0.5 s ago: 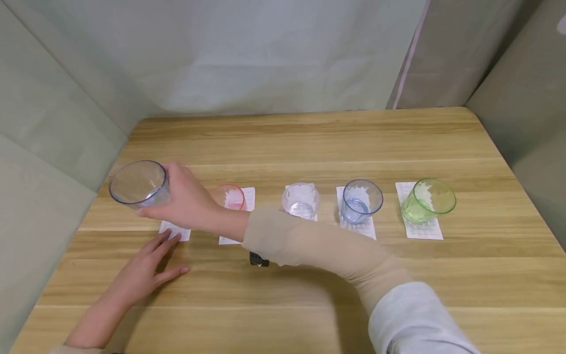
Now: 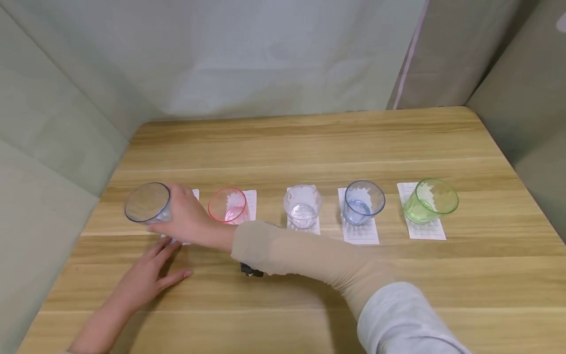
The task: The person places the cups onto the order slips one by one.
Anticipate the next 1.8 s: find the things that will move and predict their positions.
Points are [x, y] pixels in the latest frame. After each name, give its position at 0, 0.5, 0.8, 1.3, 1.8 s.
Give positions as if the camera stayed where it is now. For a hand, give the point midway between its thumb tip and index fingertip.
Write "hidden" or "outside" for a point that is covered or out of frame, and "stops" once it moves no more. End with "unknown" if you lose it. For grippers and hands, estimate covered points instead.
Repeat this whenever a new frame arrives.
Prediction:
blue transparent cup: [151, 206] [160, 207] stops
right hand: [145, 208] [154, 208] [158, 211] [159, 210] [149, 211]

